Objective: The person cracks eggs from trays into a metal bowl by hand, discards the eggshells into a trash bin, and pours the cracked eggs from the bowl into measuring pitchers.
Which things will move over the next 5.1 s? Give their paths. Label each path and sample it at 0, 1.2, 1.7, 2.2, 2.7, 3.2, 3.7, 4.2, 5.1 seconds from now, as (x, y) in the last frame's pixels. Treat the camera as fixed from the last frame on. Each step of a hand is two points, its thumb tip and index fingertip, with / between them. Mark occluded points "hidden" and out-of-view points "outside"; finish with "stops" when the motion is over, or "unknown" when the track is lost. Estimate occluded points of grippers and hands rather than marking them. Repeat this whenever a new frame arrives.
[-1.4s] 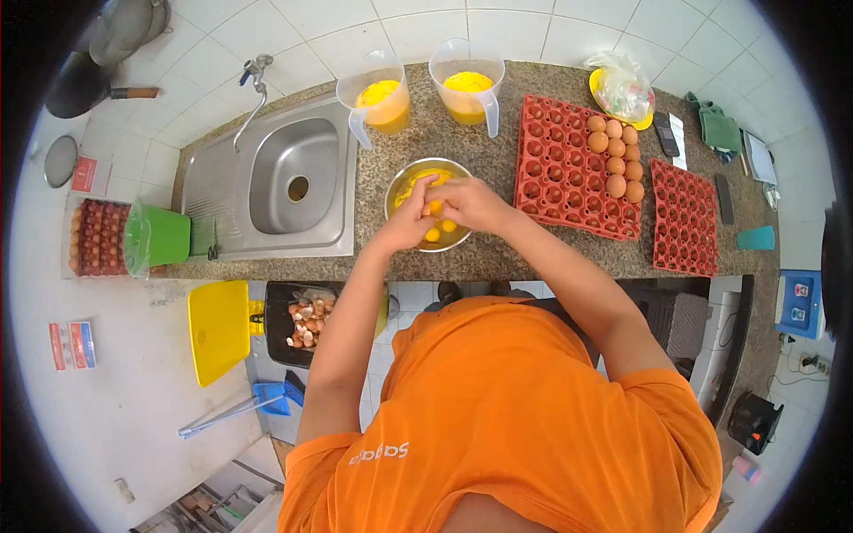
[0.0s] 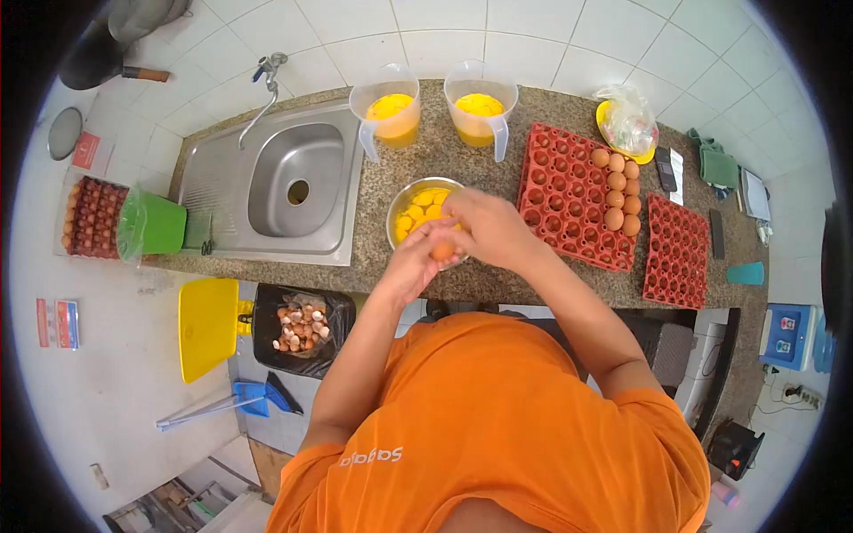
brown egg: (443, 249) (431, 215) hidden hidden hidden hidden hidden hidden hidden
brown egg: (600, 157) (600, 157) (600, 157) (523, 189) (475, 205) (431, 221) (435, 199) hidden hidden
brown egg: (616, 163) (616, 163) (616, 163) (616, 163) (616, 163) (616, 163) (616, 163) (558, 179) (431, 223)
brown egg: hidden hidden hidden hidden hidden (454, 217) (468, 200) hidden hidden
left hand: (435, 225)/(449, 215) (433, 225)/(449, 186) (313, 264)/(320, 240) (391, 254)/(388, 228) (433, 207)/(447, 198) (442, 226)/(444, 202) (436, 212)/(452, 178) (282, 281)/(294, 287) (412, 202)/(439, 204)
right hand: (447, 236)/(451, 217) (448, 220)/(446, 206) (542, 150)/(545, 135) (531, 206)/(524, 182) (439, 208)/(449, 202) (443, 228)/(433, 209) (455, 201)/(455, 187) (609, 155)/(619, 153) (433, 222)/(442, 205)

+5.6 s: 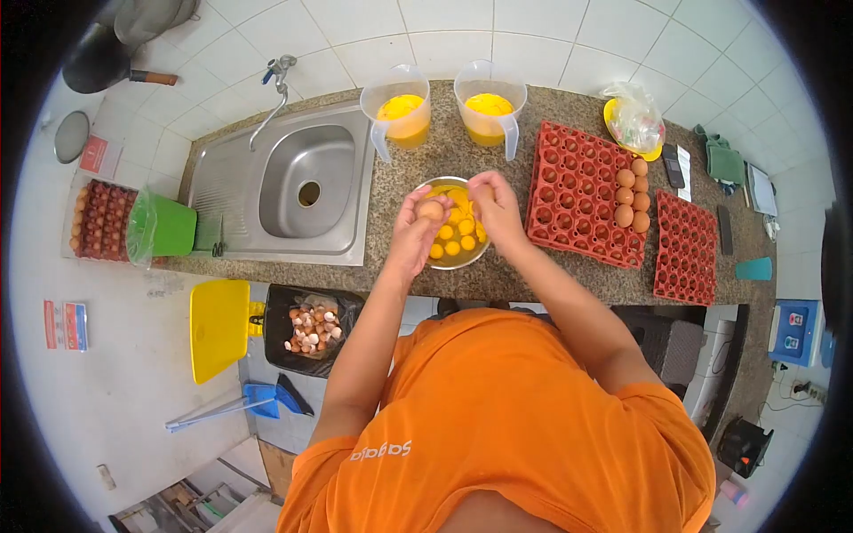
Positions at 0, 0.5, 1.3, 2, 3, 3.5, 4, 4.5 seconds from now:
round metal bowl: (446, 223) (446, 223) (446, 223) (446, 223) (399, 149) (325, 76) (337, 73) (340, 71)
brown egg: (429, 211) (434, 213) (442, 188) hidden hidden hidden hidden hidden
brown egg: (482, 197) (472, 209) (483, 192) (553, 212) (635, 231) (649, 249) (650, 261) (649, 260)
left hand: (436, 218)/(431, 189) (449, 222)/(436, 187) (437, 201)/(473, 158) (277, 310)/(273, 310) (354, 175)/(354, 167) (296, 106)/(296, 97) (306, 97)/(304, 90) (311, 91)/(311, 88)
right hand: (472, 188)/(471, 185) (450, 212)/(448, 203) (473, 192)/(464, 175) (535, 208)/(538, 194) (623, 218)/(627, 211) (639, 235)/(642, 229) (641, 247)/(644, 243) (640, 247)/(643, 241)

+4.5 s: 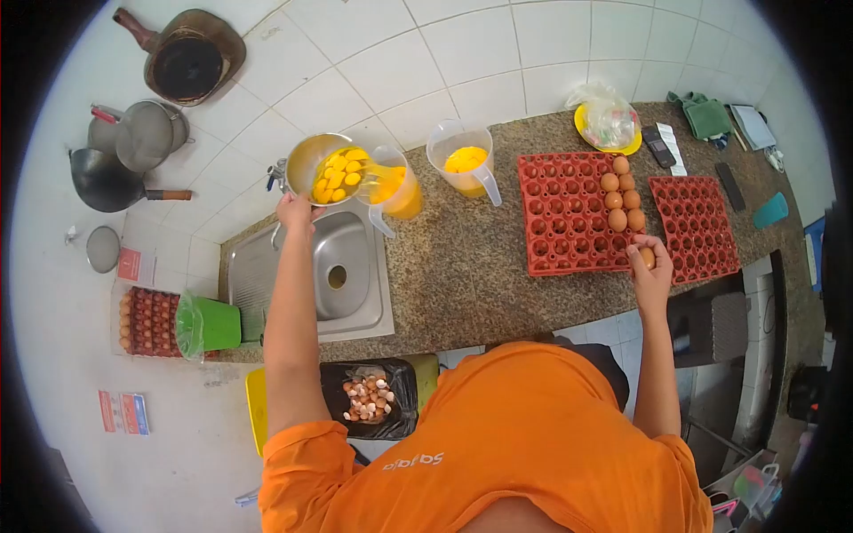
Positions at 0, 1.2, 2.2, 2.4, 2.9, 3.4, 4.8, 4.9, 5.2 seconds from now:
round metal bowl: (327, 169) (345, 168) (466, 262) stops
brown egg: (620, 165) (621, 165) (485, 281) (469, 283) (458, 261) (462, 254) (351, 370) hidden hidden
brown egg: (609, 183) (609, 183) (609, 183) (609, 183) (609, 183) (609, 183) (606, 185) (607, 183) (545, 211)
brown egg: (645, 257) hidden (501, 273) (485, 254) (482, 250) (480, 250) hidden hidden hidden
left hand: (307, 193)/(307, 190) (338, 198)/(338, 196) (456, 275)/(460, 273) (455, 267)/(468, 263) (467, 265)/(459, 245) (463, 266)/(467, 232) (331, 355)/(337, 349) (332, 357)/(335, 352) (442, 293)/(438, 275)
right hand: (632, 248)/(634, 241) (636, 171)/(649, 176) (491, 285)/(481, 270) (481, 262)/(475, 242) (472, 264)/(462, 243) (475, 254)/(461, 241) (602, 192)/(612, 176) (606, 191)/(614, 176) (556, 227)/(546, 208)

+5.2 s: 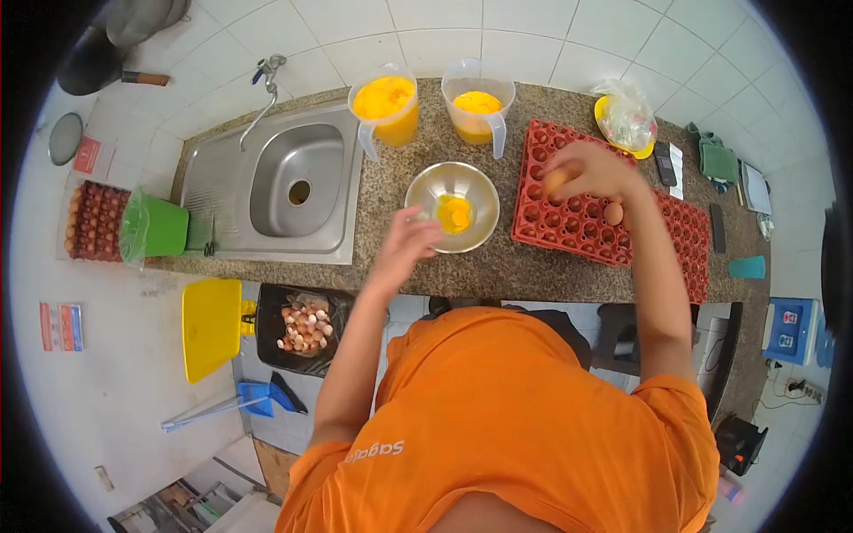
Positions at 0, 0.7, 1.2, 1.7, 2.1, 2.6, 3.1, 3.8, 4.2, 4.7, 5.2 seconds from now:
brown egg: (556, 180) (451, 212) (451, 198) (454, 167) (461, 167) (464, 164) (430, 198) hidden hidden hidden hidden
brown egg: (631, 182) (631, 182) (631, 182) (631, 182) (631, 182) (631, 182) (631, 182) (634, 183) (630, 178) (612, 181) (446, 273)
brown egg: hidden (474, 196) (476, 199) (487, 174) (491, 171) (493, 170) hidden hidden hidden hidden hidden
left hand: (425, 232)/(423, 212) (450, 201)/(455, 193) (459, 209)/(466, 178) (450, 185)/(475, 147) (449, 183)/(479, 142) (448, 173)/(479, 138) (411, 191)/(439, 178) (276, 294)/(281, 295) (292, 281)/(278, 278) (264, 332)/(236, 330) (434, 243)/(457, 248)
right hand: (564, 199)/(557, 177) (462, 204)/(464, 184) (461, 207)/(458, 185) (472, 173)/(466, 154) (475, 167)/(473, 152) (479, 168)/(480, 151) (452, 191)/(445, 191) (622, 180)/(643, 182) (633, 175)/(633, 179) (612, 175)/(612, 183) (456, 277)/(456, 253)

